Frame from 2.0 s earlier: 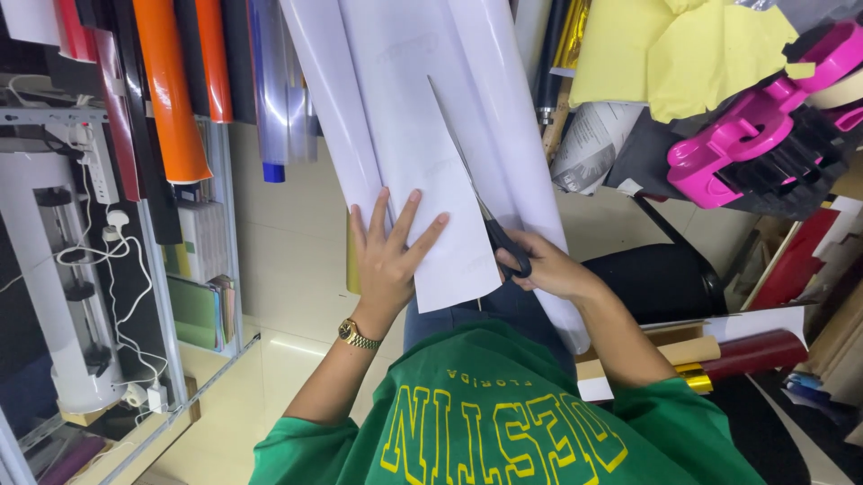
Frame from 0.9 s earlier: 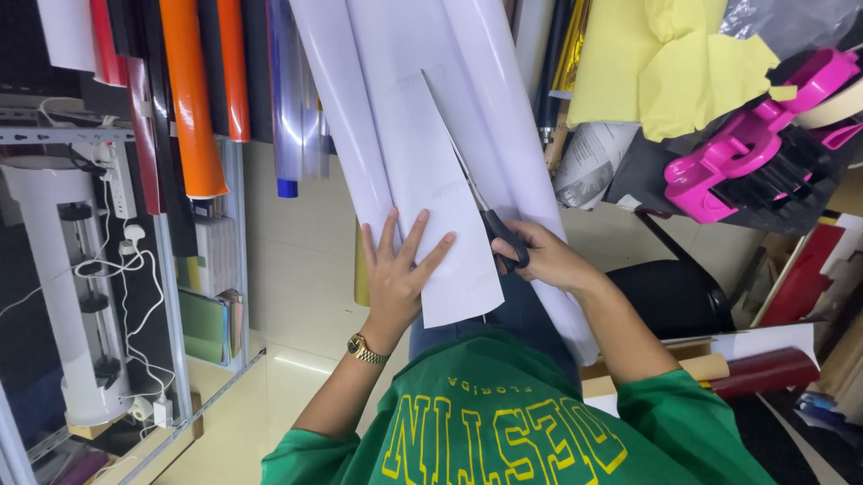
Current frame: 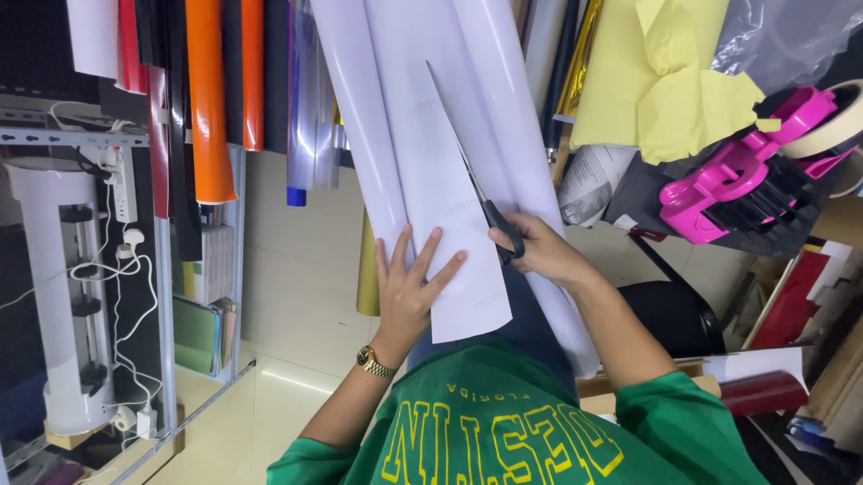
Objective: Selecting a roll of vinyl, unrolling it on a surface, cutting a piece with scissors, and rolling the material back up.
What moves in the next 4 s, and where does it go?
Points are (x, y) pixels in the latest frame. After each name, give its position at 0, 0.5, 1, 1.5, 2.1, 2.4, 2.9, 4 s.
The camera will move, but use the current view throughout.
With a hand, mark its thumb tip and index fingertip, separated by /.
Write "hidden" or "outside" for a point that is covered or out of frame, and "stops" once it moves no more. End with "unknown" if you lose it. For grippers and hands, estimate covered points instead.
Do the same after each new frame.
black-handled scissors: (483, 199) (483, 195) (478, 182) (473, 168) (462, 147) (457, 137) (449, 114) (437, 82)
large white vinyl sheet roll: (429, 159) (427, 159) (425, 154) (420, 152) (415, 149) stops
right hand: (484, 224)/(486, 237) (480, 219)/(481, 230) (475, 209)/(476, 216) (467, 193)/(473, 207) (457, 171)/(467, 187) (450, 164)/(464, 181) (443, 140)/(459, 160) (435, 105)/(454, 133)

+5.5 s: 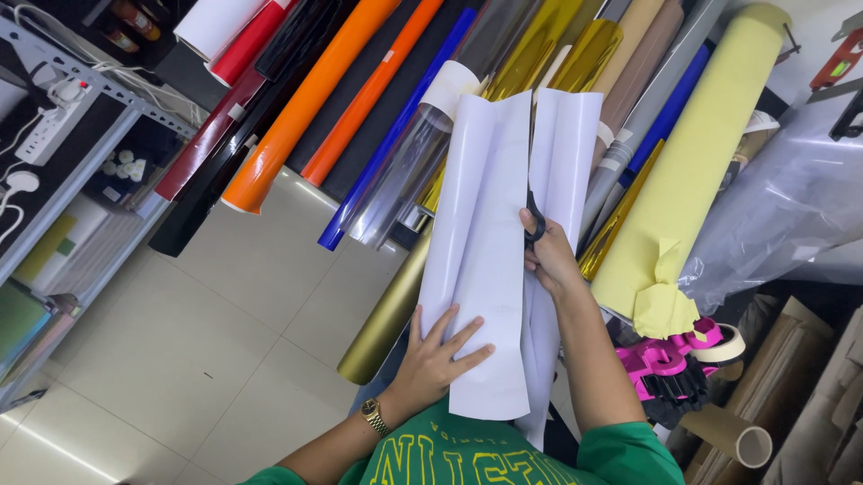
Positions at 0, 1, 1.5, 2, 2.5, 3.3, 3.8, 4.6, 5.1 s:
black-handled scissors: (530, 195) (620, 311) (676, 394) (644, 358) hidden hidden hidden hidden hidden
large white vinyl sheet roll: (479, 249) (457, 161) (548, 149) (560, 138) (638, 237) (554, 265) (637, 315) (375, 283) (43, 449)
smaller white vinyl piece: (560, 229) (560, 229) (560, 229) (560, 229) (558, 279) outside outside hidden hidden
left hand: (478, 366)/(491, 345) (453, 294)/(438, 269) (508, 291)/(479, 231) (506, 296)/(482, 229) (556, 373)/(563, 315) (531, 306)/(568, 297) (552, 277)/(585, 246) (403, 334)/(359, 279) (180, 441)/(109, 423)
right hand: (521, 208)/(526, 231) (584, 328)/(584, 326) (640, 406)/(645, 404) (623, 357)/(632, 359) (548, 374)/(590, 358) outside (604, 466)/(611, 463) (413, 429)/(432, 340) (262, 402)/(244, 414)

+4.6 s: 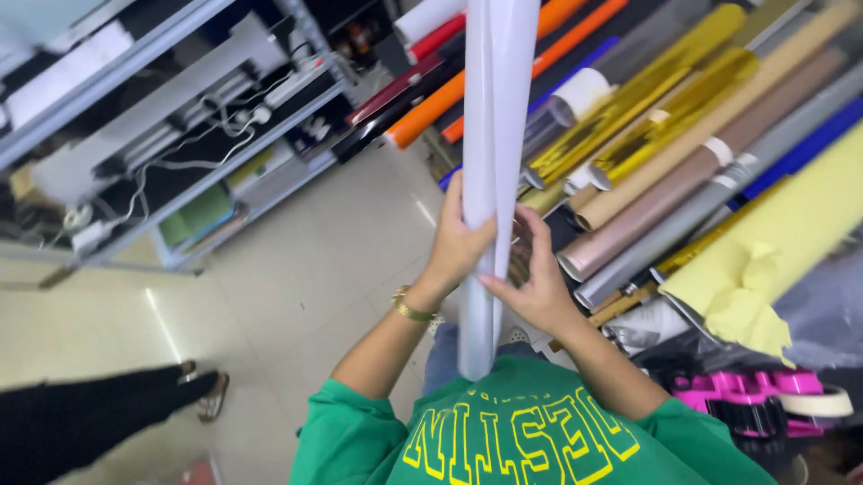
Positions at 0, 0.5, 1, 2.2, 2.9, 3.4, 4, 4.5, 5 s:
large white vinyl sheet roll: (492, 155) (260, 204) (138, 294) (243, 355) (231, 375) (260, 357) (258, 350) (200, 233) (225, 290)
left hand: (497, 209)/(478, 164) (324, 240)/(289, 216) (200, 340)/(128, 334) (195, 391)/(207, 374) (157, 405)/(182, 400) (195, 397)/(200, 379) (181, 395)/(191, 382) (127, 303)/(134, 288) (133, 296)/(126, 276)
right hand: (481, 276)/(519, 209) (383, 229)/(372, 227) (233, 357)/(228, 340) (287, 362)/(297, 348) (262, 378)/(274, 379) (304, 374)/(306, 359) (313, 366)/(314, 352) (295, 270)/(291, 253) (286, 247)/(276, 228)

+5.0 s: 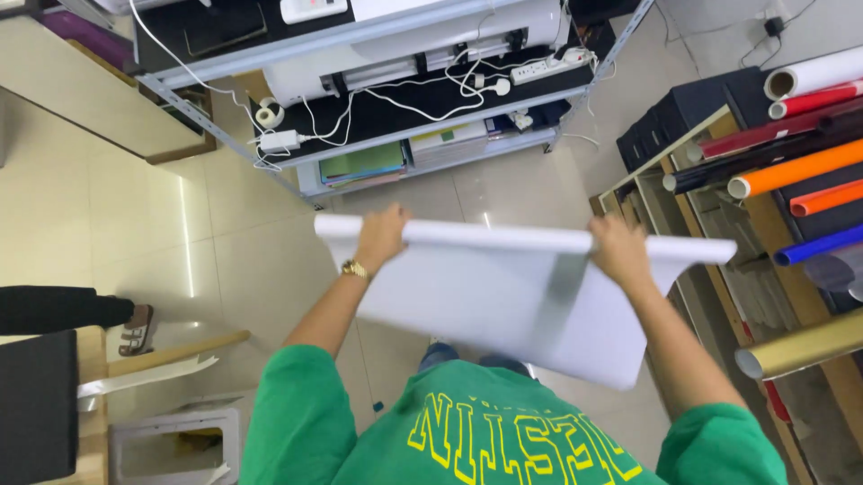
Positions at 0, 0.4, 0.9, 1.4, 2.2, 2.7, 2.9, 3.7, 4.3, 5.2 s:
large white vinyl sheet roll: (512, 276) (499, 270) (518, 236) (494, 314) (494, 294) (493, 309) (518, 292) (511, 326) (506, 316) (502, 317)
left hand: (405, 245)/(406, 222) (396, 313)/(402, 305) (393, 224)/(401, 207) (385, 332)/(394, 322) (385, 306)/(396, 299) (451, 316)/(458, 302) (470, 310)/(477, 302) (498, 334)/(513, 324) (505, 332)/(509, 321) (508, 329)/(516, 316)
right hand: (592, 256)/(590, 232) (559, 349)/(551, 326) (600, 242)/(600, 220) (569, 351)/(555, 334) (566, 341)/(559, 323) (551, 335)/(557, 319) (556, 329)/(559, 308) (516, 352)/(520, 335) (588, 315)/(568, 266) (528, 342)/(532, 320)

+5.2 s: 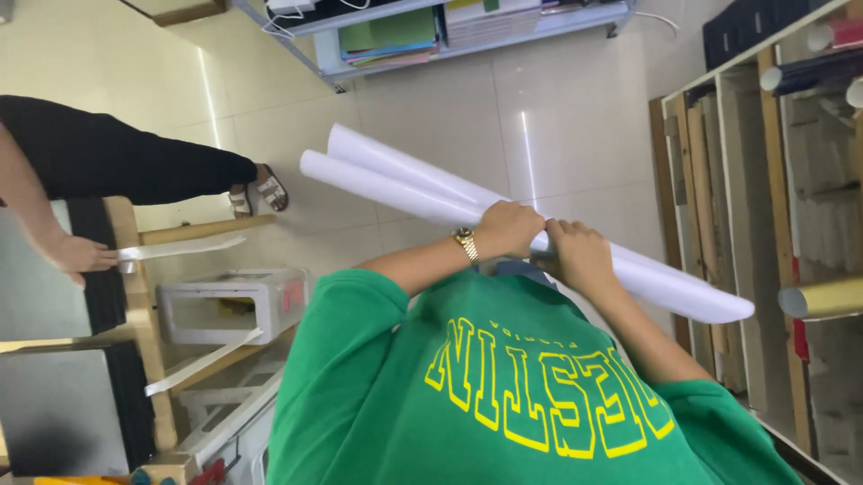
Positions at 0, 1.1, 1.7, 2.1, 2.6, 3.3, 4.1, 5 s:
large white vinyl sheet roll: (519, 229) (519, 224) (529, 231) (521, 235) (544, 232) (551, 218) (557, 231) (574, 358)
left hand: (523, 243)/(534, 230) (512, 248)/(529, 235) (510, 246)/(530, 231) (510, 250)/(524, 235) (511, 242)/(532, 229) (530, 226)/(544, 215) (535, 235)/(545, 226) (534, 318)/(551, 315)
right hand: (543, 259)/(551, 235) (533, 266)/(542, 242) (531, 265)/(536, 241) (528, 269)/(535, 245) (541, 269)/(551, 243) (556, 256)/(567, 236) (571, 266)/(580, 245) (549, 349)/(565, 338)

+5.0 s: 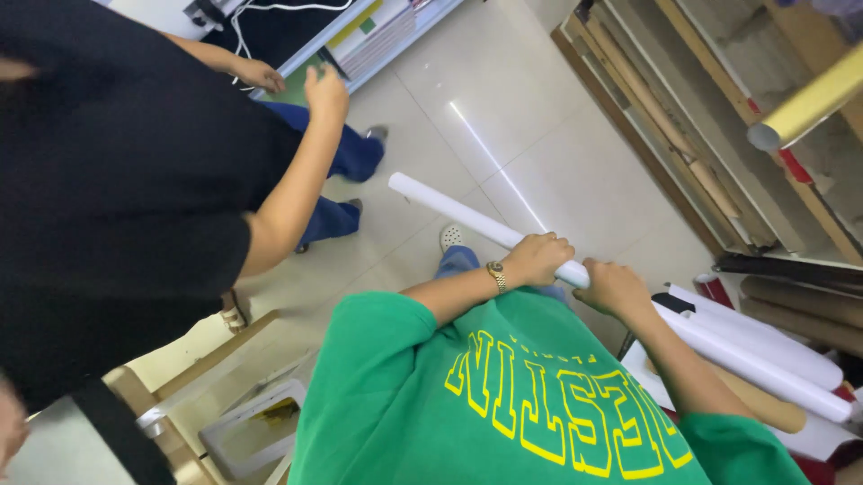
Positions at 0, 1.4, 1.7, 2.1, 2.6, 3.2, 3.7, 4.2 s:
large white vinyl sheet roll: (607, 290) (434, 244) (459, 256) (489, 273) (422, 261) (379, 284) (371, 275) (352, 284)
left hand: (551, 274)/(564, 262) (461, 232)/(458, 233) (415, 232)/(419, 242) (420, 231)/(413, 238) (407, 242)/(403, 242) (307, 233)/(315, 240) (318, 227)/(322, 228) (266, 240)/(276, 234)
right hand: (580, 295)/(590, 276) outside/(792, 253) outside outside (795, 282)/(750, 263) (703, 364)/(715, 351) (661, 374)/(676, 366) (637, 408)/(629, 375)

